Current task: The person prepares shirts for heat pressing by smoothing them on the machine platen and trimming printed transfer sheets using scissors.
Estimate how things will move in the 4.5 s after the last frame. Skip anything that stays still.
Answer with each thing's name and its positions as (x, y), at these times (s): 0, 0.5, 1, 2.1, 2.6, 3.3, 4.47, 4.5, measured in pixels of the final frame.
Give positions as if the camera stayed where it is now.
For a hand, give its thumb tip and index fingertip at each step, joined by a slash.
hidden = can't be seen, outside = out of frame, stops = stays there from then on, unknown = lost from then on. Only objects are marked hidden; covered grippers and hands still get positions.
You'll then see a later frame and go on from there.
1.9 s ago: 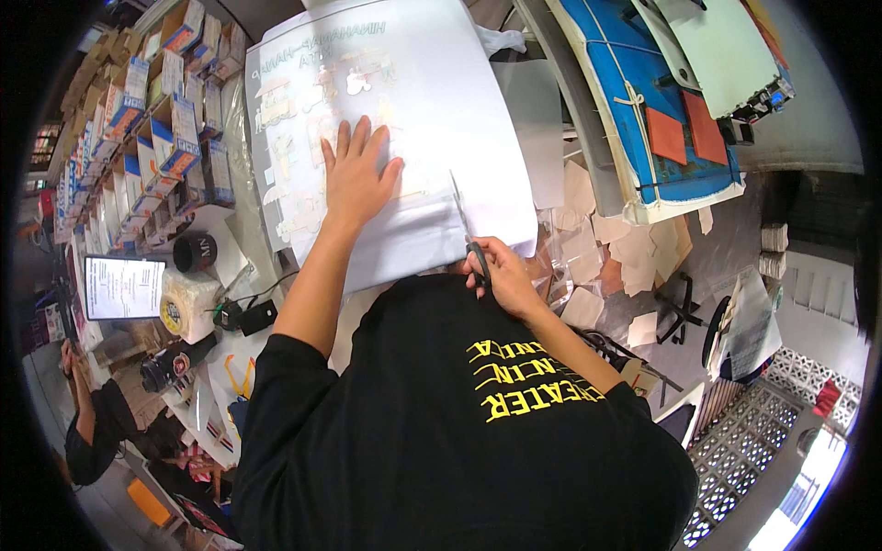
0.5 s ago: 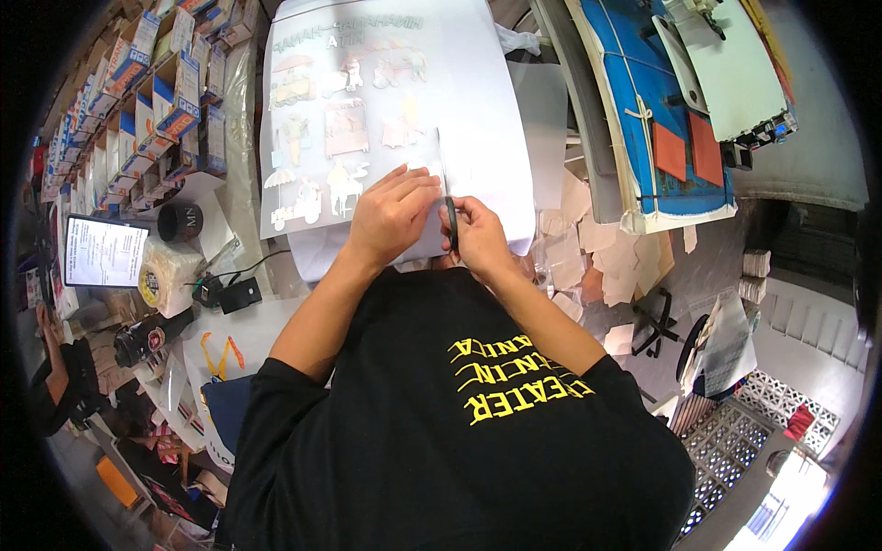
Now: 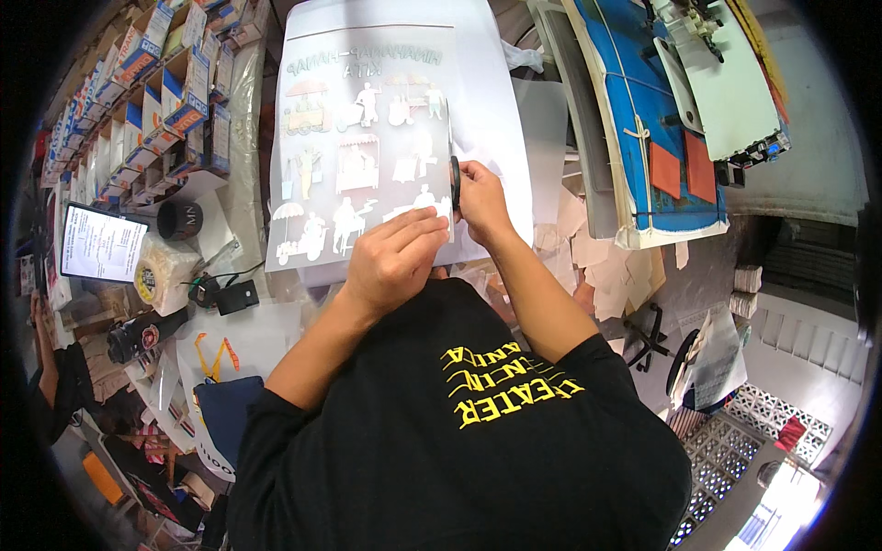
black-handled scissors: (453, 165) (455, 139) (463, 136) (524, 117) (468, 237) (464, 238) (468, 195) (468, 193)
printed transfer sheet: (360, 158) (360, 183) (359, 188) (365, 172) (371, 124) (373, 128) (369, 145) (369, 144)
left hand: (432, 242)/(440, 234) (432, 275)/(441, 269) (426, 284)/(435, 277) (396, 213)/(354, 177) (385, 172)/(389, 136) (445, 191)/(450, 186) (448, 218)/(456, 213) (448, 219)/(456, 214)
right hand: (452, 170)/(444, 171) (450, 143)/(446, 147) (454, 135)/(455, 145) (517, 117)/(518, 121) (465, 250)/(461, 238) (457, 246)/(457, 238) (459, 194)/(459, 198) (459, 192)/(459, 196)

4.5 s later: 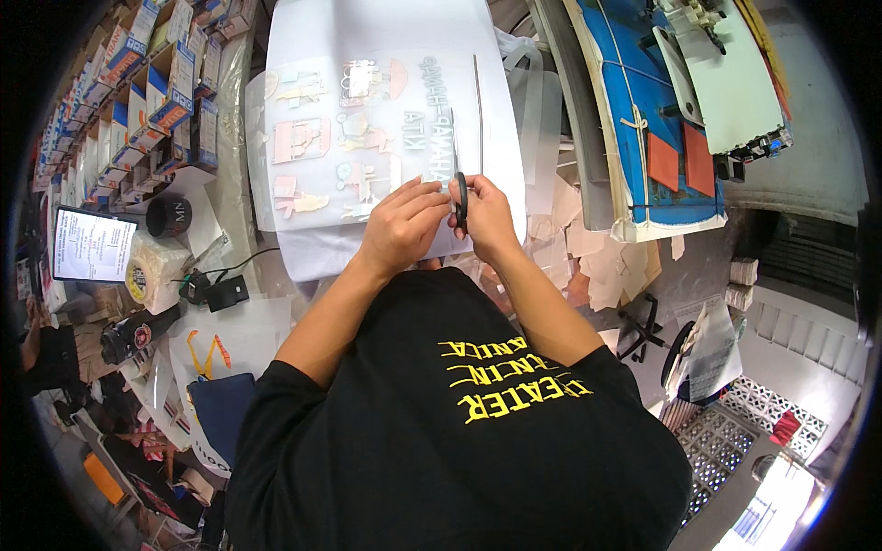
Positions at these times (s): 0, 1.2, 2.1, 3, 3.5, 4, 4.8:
black-handled scissors: (459, 183) (473, 242) (464, 203) (473, 132) (476, 120) (484, 98) hidden
printed transfer sheet: (356, 135) (373, 74) (378, 76) (381, 106) (381, 119) (378, 133) (353, 92)
left hand: (437, 211)/(446, 206) (402, 164)/(400, 132) (447, 174)/(453, 167) (450, 207)/(459, 201) (454, 221)/(461, 215) (419, 263)/(430, 252) (342, 123)/(338, 85)
right hand: (449, 182)/(450, 187) (470, 259)/(467, 243) (456, 209)/(454, 207) (469, 134)/(461, 142) (471, 123)/(465, 130) (477, 99)/(477, 104) (715, 297)/(715, 272)

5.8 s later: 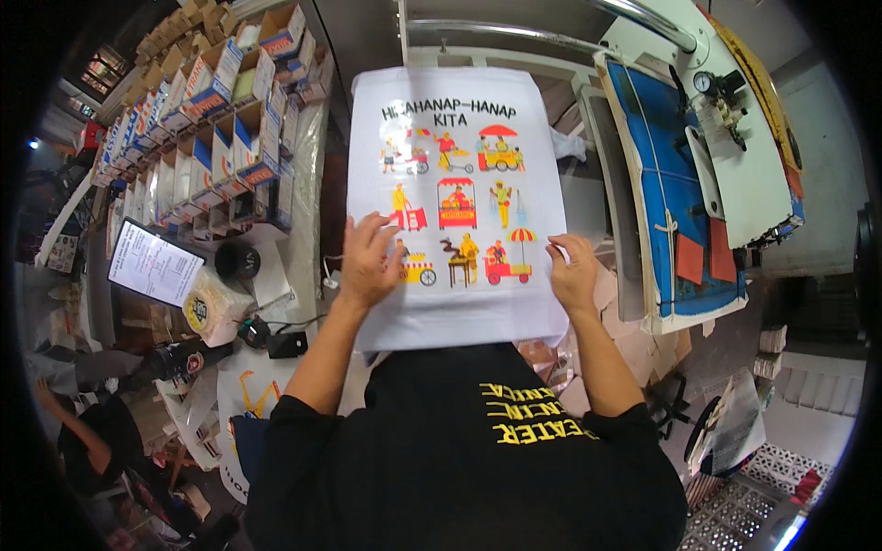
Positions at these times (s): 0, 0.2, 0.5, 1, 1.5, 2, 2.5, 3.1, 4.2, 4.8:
left hand: (400, 253)/(397, 230) (394, 278)/(391, 257) (396, 283)/(394, 262) (397, 285)/(396, 261) (395, 288)/(395, 266) (396, 288)/(396, 264) (397, 287)/(396, 265) (396, 287)/(395, 265) (273, 158)/(288, 148) (293, 149)/(313, 143)
right hand: (545, 251)/(551, 239) (521, 274)/(528, 249) (523, 275)/(529, 250) (523, 277)/(530, 251) (524, 278)/(531, 253) (524, 280)/(531, 253) (524, 279)/(531, 253) (523, 278)/(530, 255) (603, 134)/(589, 123) (595, 142)/(579, 132)

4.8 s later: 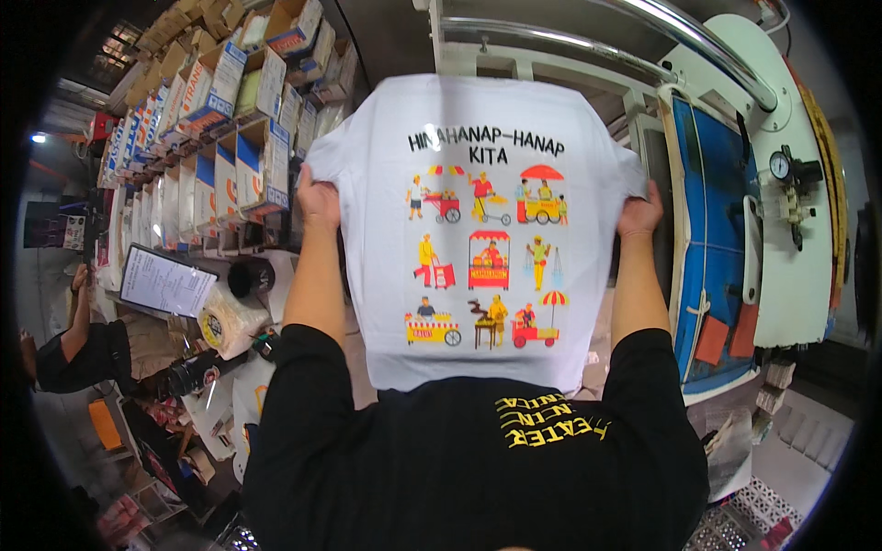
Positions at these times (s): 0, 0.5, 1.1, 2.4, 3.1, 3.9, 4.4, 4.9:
white T-shirt: (482, 241) (480, 246) (487, 251) (484, 260) (484, 260) (489, 260) (476, 251) (485, 261)
left hand: (312, 160)/(334, 151) (317, 310)/(323, 305) (306, 308)/(310, 301) (401, 333)/(403, 324) (413, 333)/(413, 322) (306, 308)/(314, 301) (311, 315)/(319, 303) (415, 327)/(412, 310)
right hand: (647, 182)/(631, 166) (627, 314)/(621, 307) (627, 317)/(627, 313) (557, 346)/(566, 330) (550, 352)/(553, 338) (633, 320)/(626, 309) (631, 315)/(628, 312) (555, 331)/(561, 319)

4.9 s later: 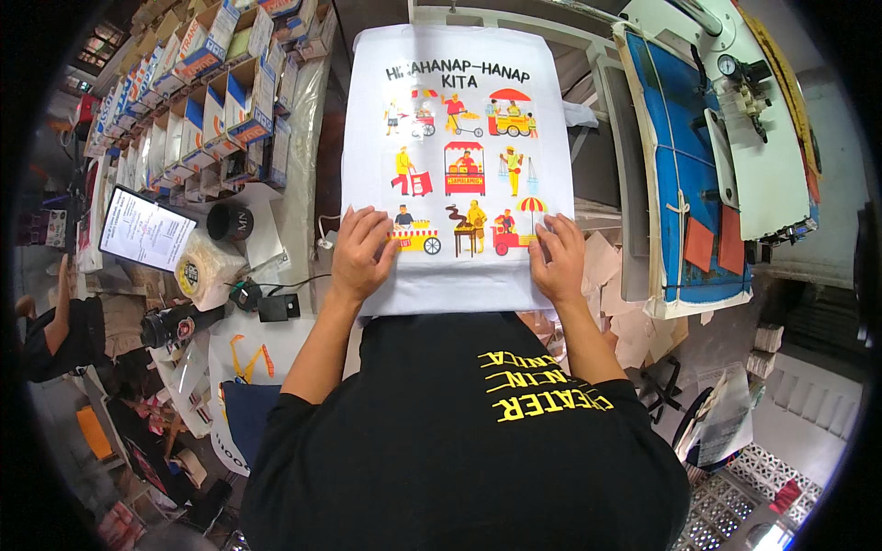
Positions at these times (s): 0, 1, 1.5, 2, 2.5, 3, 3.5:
left hand: (393, 242)/(389, 222) (347, 203)/(363, 209) (290, 234)/(298, 218) (321, 227)/(333, 229) (288, 103)/(311, 98) (286, 97)/(304, 88) (384, 249)/(386, 238)
right hand: (536, 243)/(541, 230) (573, 211)/(552, 215) (612, 221)/(615, 211) (573, 219)/(569, 227) (599, 100)/(583, 92) (607, 112)/(593, 112) (755, 245)/(756, 254)

